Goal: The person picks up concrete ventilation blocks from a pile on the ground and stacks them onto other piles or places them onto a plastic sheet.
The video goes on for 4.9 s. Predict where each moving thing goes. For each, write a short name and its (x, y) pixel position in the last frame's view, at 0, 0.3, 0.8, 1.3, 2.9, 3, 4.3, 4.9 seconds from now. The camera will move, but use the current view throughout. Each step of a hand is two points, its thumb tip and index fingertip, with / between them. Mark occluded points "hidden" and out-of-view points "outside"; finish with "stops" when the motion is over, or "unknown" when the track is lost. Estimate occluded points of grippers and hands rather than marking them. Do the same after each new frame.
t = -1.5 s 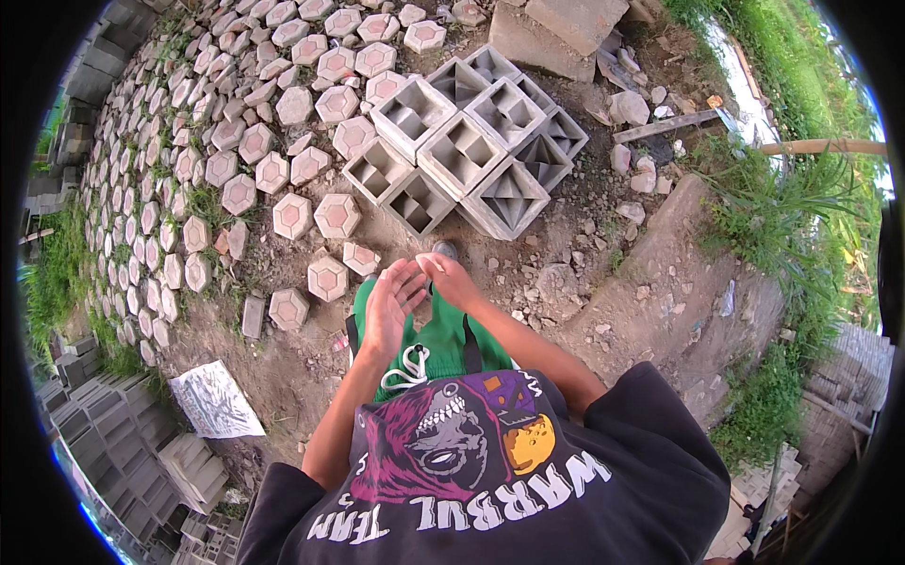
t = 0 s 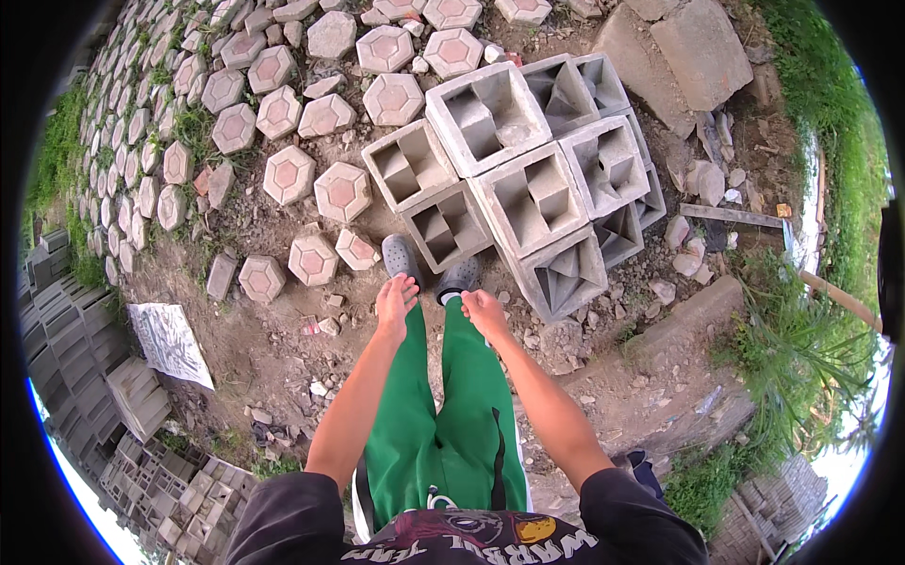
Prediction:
dark gray concrete ventilation block: (447, 227) (447, 227) (448, 229) (432, 245) (439, 323) (440, 330) (455, 405) (339, 458)
left hand: (402, 270)/(409, 272) (410, 225)/(391, 228) (421, 229)/(405, 229) (408, 253)/(394, 253) (392, 302)/(398, 307) (386, 310)/(394, 312) (329, 422)/(369, 378) (258, 453)/(298, 418)
right hand: (458, 292)/(461, 302) (474, 248)/(484, 254) (479, 235)/(493, 240) (468, 253)/(482, 252) (498, 281)/(479, 283) (499, 283)/(475, 286) (592, 316)/(534, 277) (421, 440)/(402, 382)

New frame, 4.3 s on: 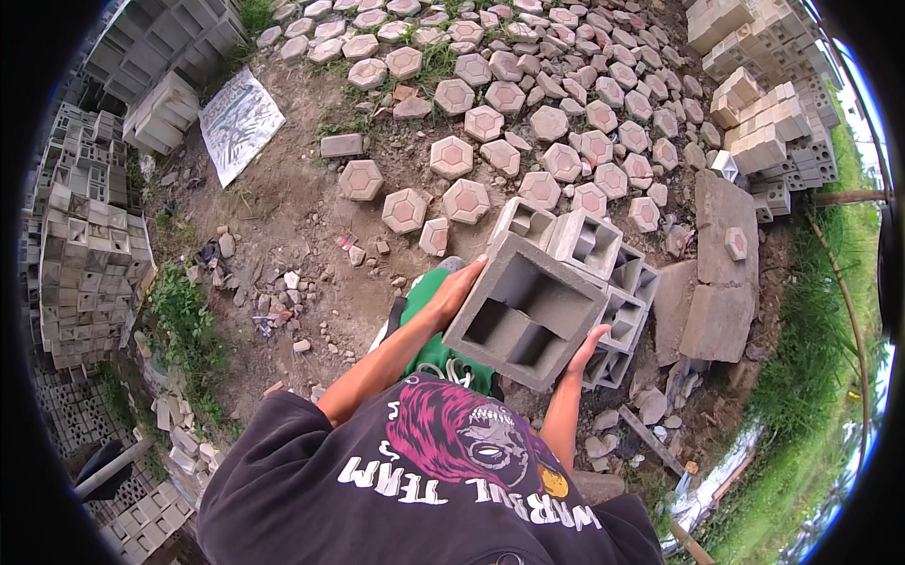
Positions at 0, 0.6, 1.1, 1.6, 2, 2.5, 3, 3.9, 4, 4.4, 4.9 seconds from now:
dark gray concrete ventilation block: (526, 314) (446, 283) (436, 242) (493, 169) (532, 122) (558, 32) outside outside outside outside outside
left hand: (480, 257)/(489, 270) (391, 227)/(411, 248) (382, 188)/(400, 215) (452, 116)/(453, 154) (487, 61)/(475, 103) outside/(511, 25) outside outside outside outside outside
right hand: (605, 326)/(583, 304) (525, 300)/(513, 283) (513, 245)/(486, 230) unknown

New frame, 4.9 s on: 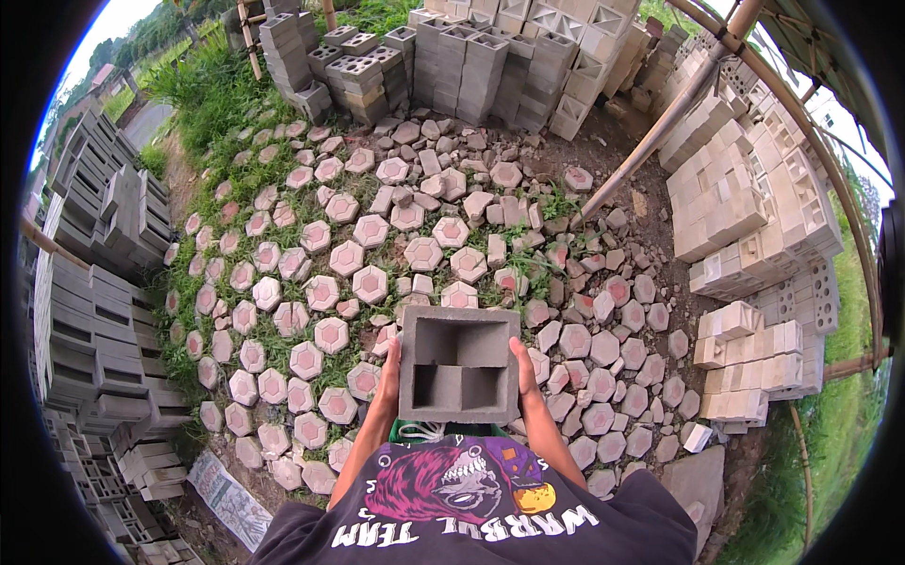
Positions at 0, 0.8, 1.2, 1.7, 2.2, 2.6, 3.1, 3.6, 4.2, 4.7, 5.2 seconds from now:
dark gray concrete ventilation block: (458, 364) (454, 129) (455, 75) (471, 52) (470, 64) (465, 41) (476, 30) (476, 22) stops
left hand: (393, 337)/(414, 338) (421, 125)/(435, 144) (421, 75)/(434, 90) (450, 58)/(458, 72) (454, 69)/(455, 84) (443, 46)/(447, 59) (455, 32)/(457, 44) (463, 28)/(460, 33) (459, 17)/(459, 20) stops
right hand: (516, 340)/(495, 335) (503, 139)/(488, 143) (489, 83)/(476, 90) (509, 66)/(496, 74) (507, 73)/(500, 86) (492, 49)/(486, 62) (498, 40)/(493, 51) (495, 29)/(491, 38) (489, 21)/(489, 28) stops

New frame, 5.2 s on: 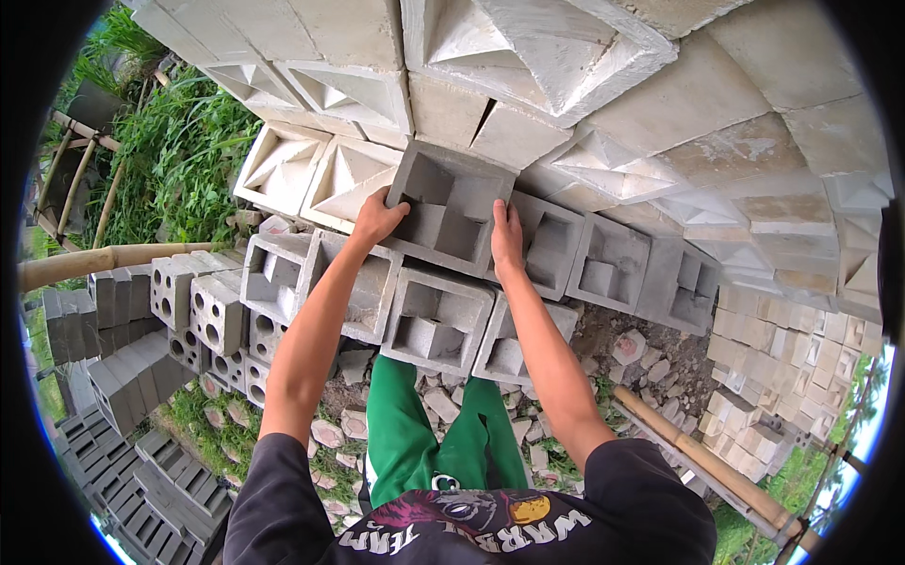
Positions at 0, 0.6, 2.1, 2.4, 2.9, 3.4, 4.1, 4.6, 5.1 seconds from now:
dark gray concrete ventilation block: (448, 208) (446, 209) (408, 308) (408, 308) hidden hidden hidden hidden hidden
left hand: (403, 210)/(396, 195) (406, 211)/(397, 201) (401, 405)/(415, 400) (405, 478)/(431, 474) outside/(414, 562) outside outside outside outside
right hand: (496, 203)/(502, 198) (480, 237)/(502, 200) (457, 308)/(475, 277) (410, 480)/(419, 478) (370, 559)/(378, 556) outside outside outside outside

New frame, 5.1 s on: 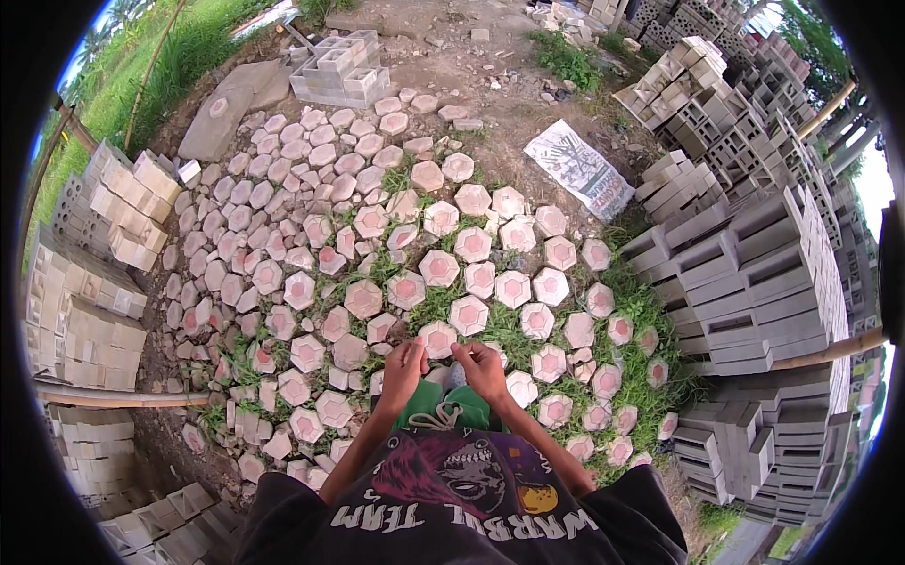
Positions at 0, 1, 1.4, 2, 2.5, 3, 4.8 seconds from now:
left hand: (416, 339)/(422, 361) (477, 106)/(477, 118) (461, 87)/(462, 95) (433, 37)/(445, 45) (413, 7)/(419, 15) (401, 14)/(399, 17) (363, 57)/(360, 63)
right hand: (455, 347)/(458, 364) (496, 109)/(500, 121) (482, 73)/(483, 79) (472, 34)/(475, 43) (442, 14)/(446, 18) (419, 5)/(419, 9) (371, 44)/(373, 46)

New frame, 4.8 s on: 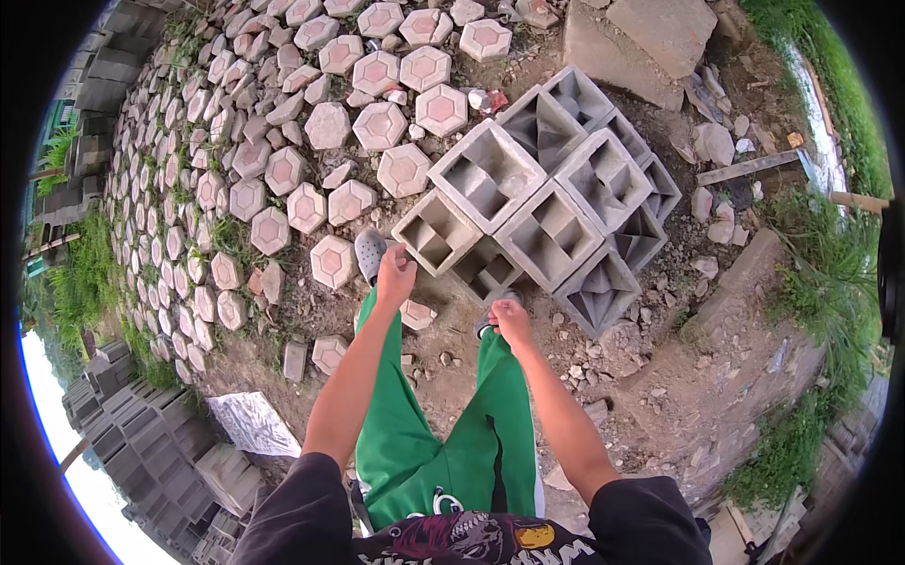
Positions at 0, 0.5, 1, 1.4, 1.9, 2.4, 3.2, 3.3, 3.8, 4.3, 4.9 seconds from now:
light beige concrete ventilation block: (437, 233) (441, 235) (440, 244) (440, 253) (444, 255) (440, 258) (429, 312) (423, 316) (258, 284) (96, 295) (87, 193)
left hand: (414, 266)/(405, 251) (441, 219)/(430, 202) (430, 232)/(418, 221) (401, 234)/(390, 240) (409, 239)/(417, 254) (405, 244)/(417, 257) (375, 293)/(399, 299) (363, 295)/(394, 296) (204, 305)/(251, 291) (94, 325)/(101, 296) (76, 240)/(93, 220)
right hand: (493, 307)/(492, 310) (482, 236)/(490, 251) (466, 240)/(492, 248) unknown

